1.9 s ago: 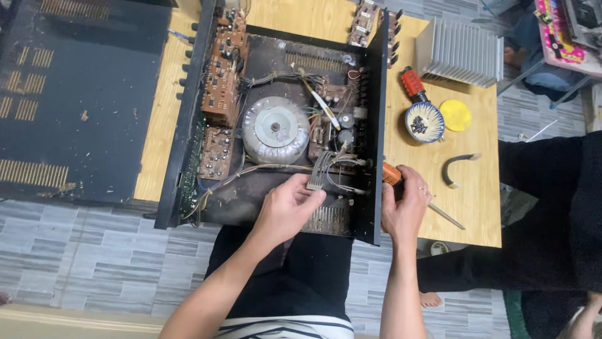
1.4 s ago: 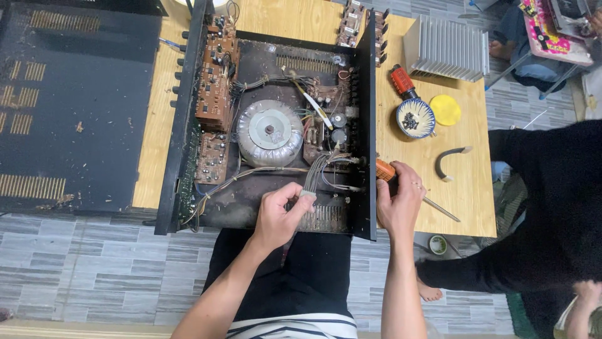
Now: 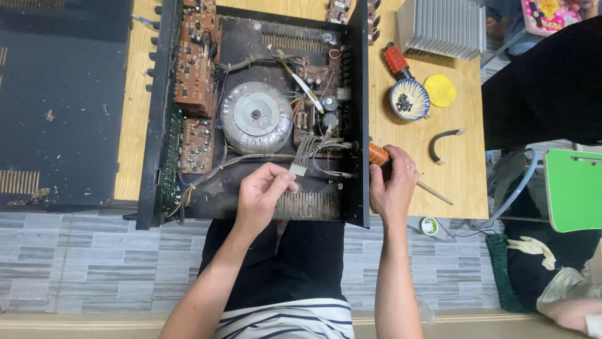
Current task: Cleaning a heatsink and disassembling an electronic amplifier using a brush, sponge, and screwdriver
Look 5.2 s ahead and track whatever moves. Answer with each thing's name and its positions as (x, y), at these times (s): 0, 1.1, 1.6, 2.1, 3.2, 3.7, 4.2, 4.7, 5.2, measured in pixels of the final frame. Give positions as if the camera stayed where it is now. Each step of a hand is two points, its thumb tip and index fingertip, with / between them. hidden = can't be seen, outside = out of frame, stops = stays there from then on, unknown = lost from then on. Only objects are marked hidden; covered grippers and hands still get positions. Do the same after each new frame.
white and yellow toothbrush: (302, 85) (302, 85) (302, 85) (302, 85) (314, 215) (318, 229) (312, 220) (335, 223) (304, 215)
left hand: (289, 174)/(295, 179) (295, 184)/(305, 183) (300, 187)/(309, 190) (307, 192)/(315, 195) (278, 238)/(285, 238) (269, 220)/(288, 231) (274, 220)/(289, 233) stops
right hand: (371, 166)/(384, 148) (372, 166)/(386, 146) (386, 166)/(398, 141) (390, 154)/(400, 135) (328, 261)/(319, 227) (327, 263)/(323, 230) (303, 246)/(301, 219) (330, 251)/(334, 218) (300, 238)/(300, 208)

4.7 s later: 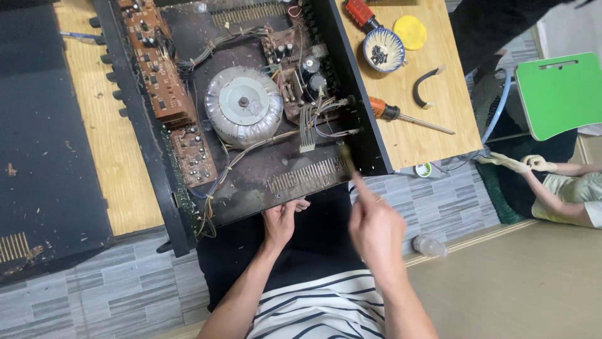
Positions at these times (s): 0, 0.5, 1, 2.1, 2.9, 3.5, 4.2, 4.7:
white and yellow toothbrush: (356, 179) (324, 183) (322, 180) (339, 164) (337, 193) (314, 195) (298, 187) (332, 176)
left hand: (296, 196)/(308, 203) (295, 195)/(308, 202) (297, 195)/(306, 203) (299, 196)/(308, 202) (295, 199)/(305, 200) (294, 199)/(305, 205) (272, 207)/(297, 208) (265, 206)/(297, 207)
right hand: (361, 206)/(353, 175) (329, 205)/(318, 178) (322, 198)/(311, 176) (337, 176)/(334, 154) (343, 217)/(338, 192) (328, 224)/(318, 191) (320, 189)/(311, 187) (346, 166)/(347, 166)

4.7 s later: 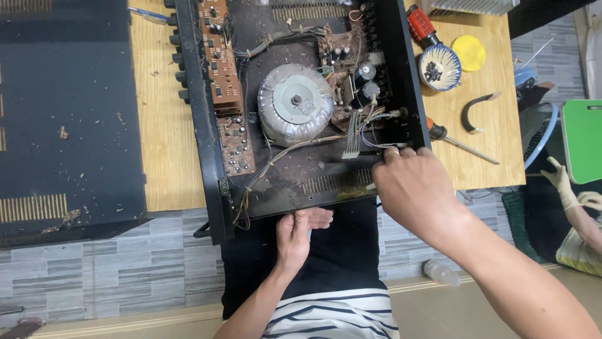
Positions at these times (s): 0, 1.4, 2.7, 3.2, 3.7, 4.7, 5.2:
white and yellow toothbrush: (371, 188) (369, 197) (344, 192) (315, 183) (325, 173) stops
long orange-handled screwdriver: (444, 136) (444, 136) (444, 136) (444, 136) (444, 136) (446, 120) (446, 120)
left hand: (298, 207)/(327, 213) (303, 210)/(326, 212) (299, 207)/(322, 214) (310, 212)/(317, 206) (363, 267)/(366, 259) (232, 72)/(170, 20) (219, 87)/(168, 41)
right hand: (389, 181)/(388, 181) (395, 214)/(370, 203) (367, 219)/(347, 200) (339, 197)/(326, 188) (509, 168)/(501, 156) (433, 111)/(446, 92) (435, 112)/(445, 94)

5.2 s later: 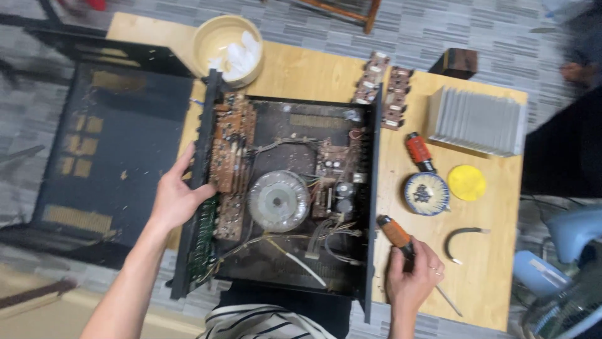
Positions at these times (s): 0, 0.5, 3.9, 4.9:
left hand: (213, 187)/(193, 146) (202, 184)/(187, 142) (179, 158)/(180, 155) (190, 171)/(192, 161)

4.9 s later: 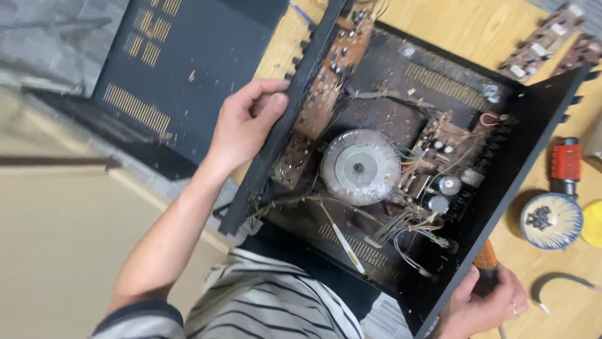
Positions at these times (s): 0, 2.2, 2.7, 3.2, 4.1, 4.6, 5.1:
long orange-handled screwdriver: (488, 286) hidden (347, 247) (367, 239) (331, 260) (326, 265) (322, 268)
left hand: (285, 101)/(289, 88) (178, 192)/(211, 146) (250, 194)/(243, 145) (252, 189)/(251, 147) (278, 235)/(290, 223) (275, 231)/(285, 230) (272, 233)/(286, 231)

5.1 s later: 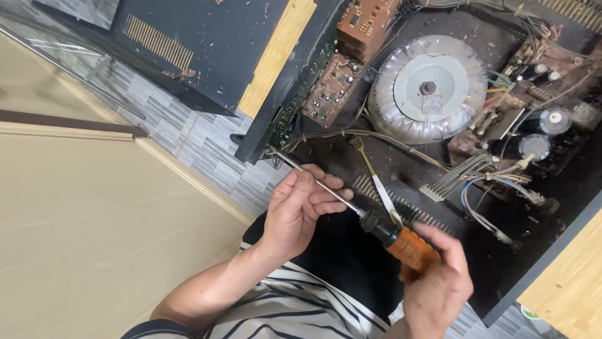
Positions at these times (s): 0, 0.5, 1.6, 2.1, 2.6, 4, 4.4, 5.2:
long orange-handled screwdriver: (370, 219) (369, 221) (373, 224) (365, 224) (356, 243) (405, 249) (481, 152) (466, 96)
left hand: (306, 173)/(323, 174) (303, 172)/(323, 169) (305, 172)/(323, 165) (306, 175)/(327, 160) (319, 194)/(332, 200) (356, 162)/(369, 166) (397, 85)/(414, 79) (375, 97)/(369, 63)
right hand: (449, 260)/(431, 223) (430, 272)/(439, 236) (449, 275)/(435, 230) (410, 259)/(431, 237) (339, 243)/(354, 228) outside/(519, 303) (510, 214)/(531, 172) (501, 123)/(505, 110)

